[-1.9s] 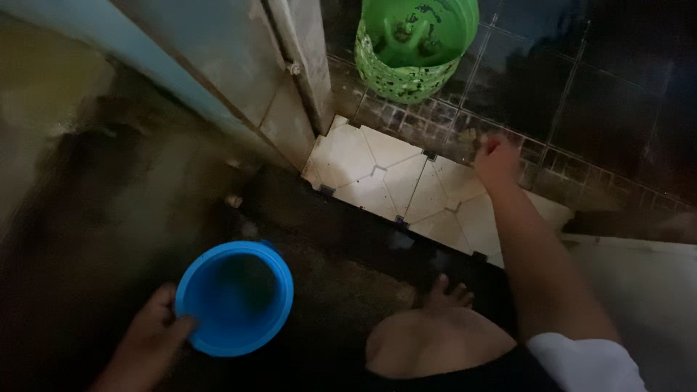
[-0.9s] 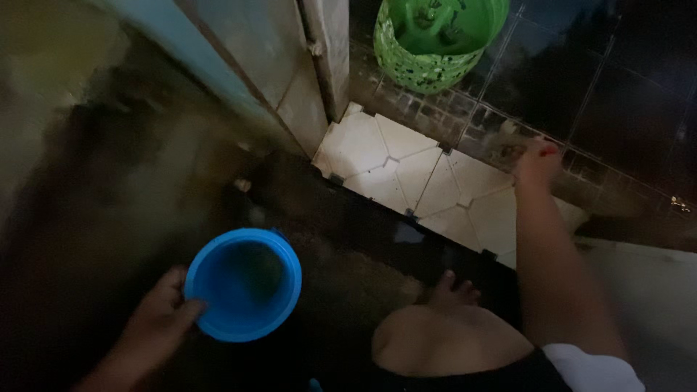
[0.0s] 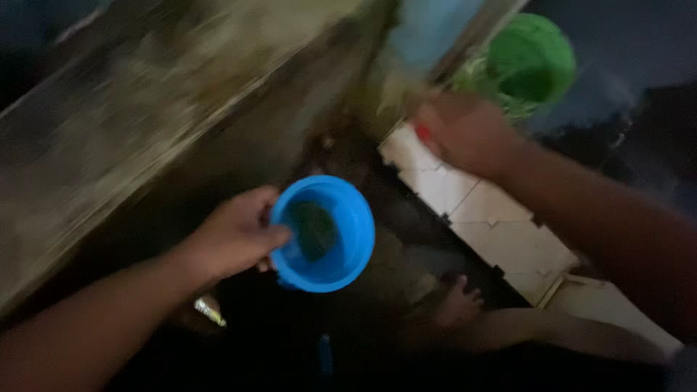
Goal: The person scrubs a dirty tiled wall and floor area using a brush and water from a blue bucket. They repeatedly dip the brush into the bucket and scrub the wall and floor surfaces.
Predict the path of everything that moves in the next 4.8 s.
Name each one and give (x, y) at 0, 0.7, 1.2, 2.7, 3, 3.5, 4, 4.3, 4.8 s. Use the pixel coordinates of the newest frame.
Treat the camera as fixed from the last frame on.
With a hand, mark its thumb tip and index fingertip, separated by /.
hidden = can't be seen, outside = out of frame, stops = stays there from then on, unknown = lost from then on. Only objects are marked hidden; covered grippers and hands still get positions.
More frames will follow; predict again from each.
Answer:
small blue plastic bucket: (321, 233) (282, 258) (291, 250) (316, 237) (316, 244) stops
paintbrush with red-tipped handle: (409, 106) (382, 87) (427, 109) (466, 104) (405, 58) (412, 51) (389, 100) stops
left hand: (294, 230)/(289, 223) (265, 249)/(263, 241) (267, 241)/(265, 234) (293, 231)/(290, 226) (293, 235)/(292, 227) (293, 238)/(291, 231) stops
right hand: (423, 129)/(428, 115) (385, 113)/(393, 108) (438, 130)/(428, 108) (500, 98)/(490, 95) (412, 80)/(412, 53) (413, 83)/(425, 72) (382, 121)/(388, 119) (385, 129)/(378, 119) (377, 137)/(376, 129)

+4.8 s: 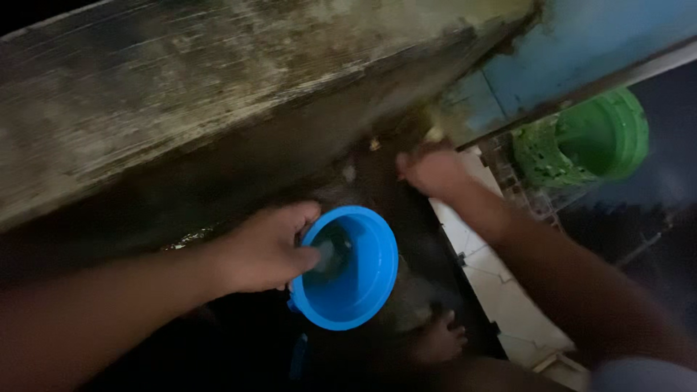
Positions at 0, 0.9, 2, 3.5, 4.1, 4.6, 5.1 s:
small blue plastic bucket: (343, 268) (355, 264) (350, 252) (351, 240) (348, 239) (349, 244) (356, 240)
paintbrush with red-tipped handle: (431, 139) (430, 127) (472, 196) (569, 257) (571, 261) (570, 261) (555, 251)
left hand: (322, 256)/(319, 248) (330, 255)/(333, 246) (326, 239)/(326, 235) (320, 232)/(316, 219) (318, 230)/(316, 218) (321, 234)/(319, 222) (326, 232)/(326, 218)
right hand: (412, 171)/(413, 163) (400, 153)/(405, 151) (475, 222)/(470, 207) (585, 260)/(572, 259) (587, 269)/(579, 267) (584, 262)/(572, 266) (569, 256)/(560, 260)

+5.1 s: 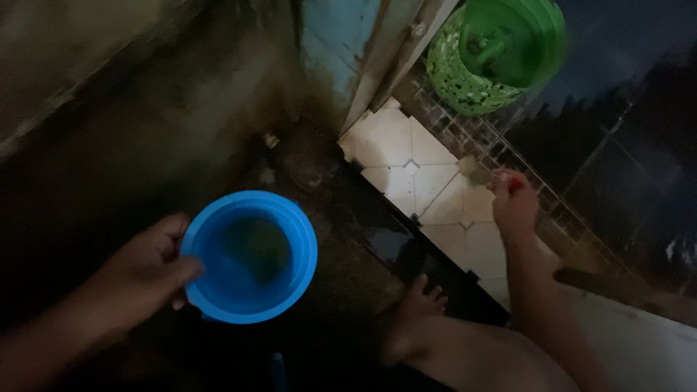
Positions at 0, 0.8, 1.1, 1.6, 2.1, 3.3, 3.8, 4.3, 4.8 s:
small blue plastic bucket: (249, 257) (213, 256) (182, 277) (188, 276) (162, 261) (167, 275) (89, 344) (95, 320) (145, 275)
paintbrush with red-tipped handle: (489, 176) (260, 224) (172, 279) (202, 262) (249, 202) (266, 120) (280, 141) (295, 127) (311, 113)
left hand: (205, 265)/(208, 249) (171, 269)/(177, 252) (144, 291)/(145, 275) (153, 287)/(159, 268) (125, 277)/(129, 263) (133, 280)/(132, 274) (24, 367)/(33, 352) (43, 341)/(58, 326) (101, 296)/(108, 279)
right hand: (501, 177)/(498, 184) (274, 202)/(285, 195) (176, 294)/(178, 273) (212, 259)/(224, 241) (258, 165)/(274, 173) (265, 159)/(264, 147) (271, 168)/(260, 153) (285, 162)/(282, 152) (302, 145)/(295, 137)

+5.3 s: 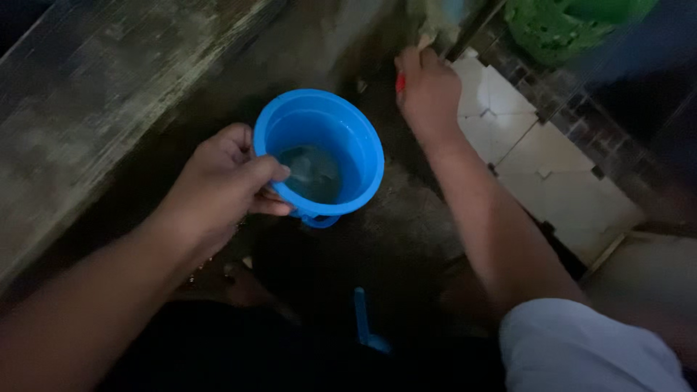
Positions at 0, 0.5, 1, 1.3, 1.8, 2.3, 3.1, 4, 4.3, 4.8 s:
small blue plastic bucket: (318, 154) (306, 167) (309, 156) (309, 162) (311, 159) (309, 164) (330, 159) (338, 164) (333, 168) (336, 182)
paintbrush with red-tipped handle: (421, 46) (424, 36) (425, 62) (414, 47) (398, 95) (414, 94) (472, 33) (433, 68) (442, 52) (420, 47)
left hand: (284, 165)/(276, 158) (273, 171)/(266, 171) (269, 169)/(265, 160) (273, 171)/(267, 165) (277, 167)/(269, 161) (278, 170)/(270, 164) (286, 167)/(286, 158) (297, 162)/(292, 160) (293, 168)/(289, 163) (299, 177)/(296, 176)
right hand: (406, 84)/(406, 68) (408, 80)/(407, 60) (417, 88)/(415, 75) (400, 76)/(399, 72) (392, 103)/(396, 98) (406, 94)/(406, 90) (444, 72)/(441, 64) (433, 88)/(430, 79) (426, 79)/(427, 87) (408, 81)/(409, 69)

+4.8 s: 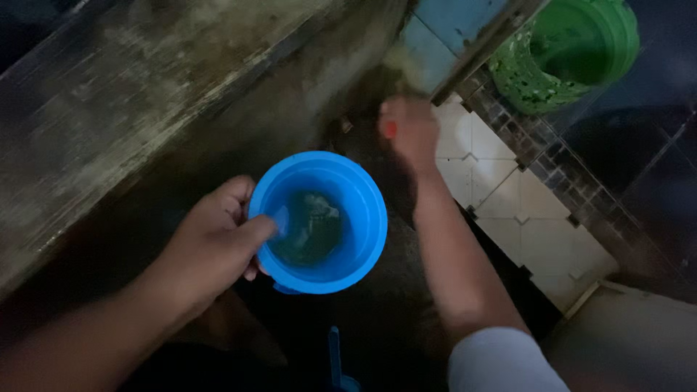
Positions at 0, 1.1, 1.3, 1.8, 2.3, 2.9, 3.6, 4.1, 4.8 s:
small blue plastic bucket: (317, 222) (311, 211) (307, 216) (300, 206) (312, 228) (307, 239) (293, 225) (305, 217) (306, 217)
paintbrush with red-tipped handle: (400, 89) (393, 123) (393, 113) (391, 119) (413, 107) (388, 119) (395, 107) (383, 120) (388, 126)
left hand: (281, 218)/(278, 216) (273, 213)/(270, 212) (274, 213)/(272, 211) (262, 212)/(261, 206) (279, 225)/(276, 220) (280, 232)/(276, 232) (261, 223)/(257, 222) (271, 217)/(267, 215) (277, 212)/(271, 212)
right hand: (390, 119)/(390, 109) (390, 141)/(393, 126) (390, 139)/(389, 130) (384, 141)/(387, 133) (403, 131)/(403, 132) (381, 136)/(386, 131) (390, 124)/(390, 121) (385, 129)/(384, 119) (393, 131)/(390, 128)

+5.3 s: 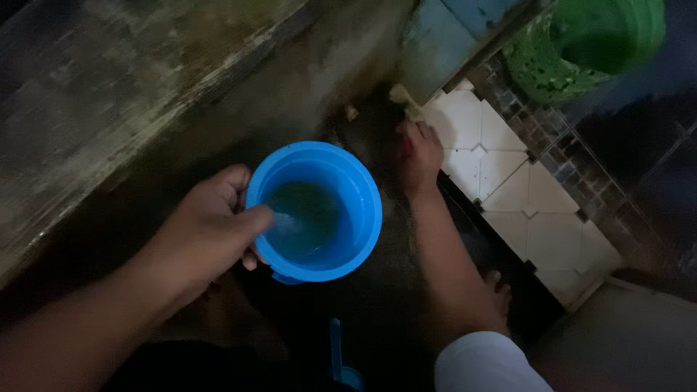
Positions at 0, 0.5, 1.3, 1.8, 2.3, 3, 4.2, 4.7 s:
small blue plastic bucket: (313, 211) (312, 211) (322, 191) (321, 196) (316, 194) (323, 199) (322, 208) (308, 198)
paintbrush with red-tipped handle: (408, 112) (420, 87) (457, 33) (381, 212) (334, 212) (327, 201) (397, 76) (400, 73)
left hand: (278, 209)/(273, 207) (280, 208)/(274, 204) (289, 192)/(281, 186) (281, 195)/(281, 185) (279, 194)/(278, 185) (281, 200)/(281, 188) (286, 203)/(287, 192) (271, 193)/(268, 189)
right hand: (403, 139)/(401, 129) (417, 115)/(412, 108) (455, 41)/(459, 43) (402, 278)/(392, 248) (357, 256)/(343, 228) (362, 209)/(355, 193) (387, 116)/(388, 102) (390, 108)/(385, 90)

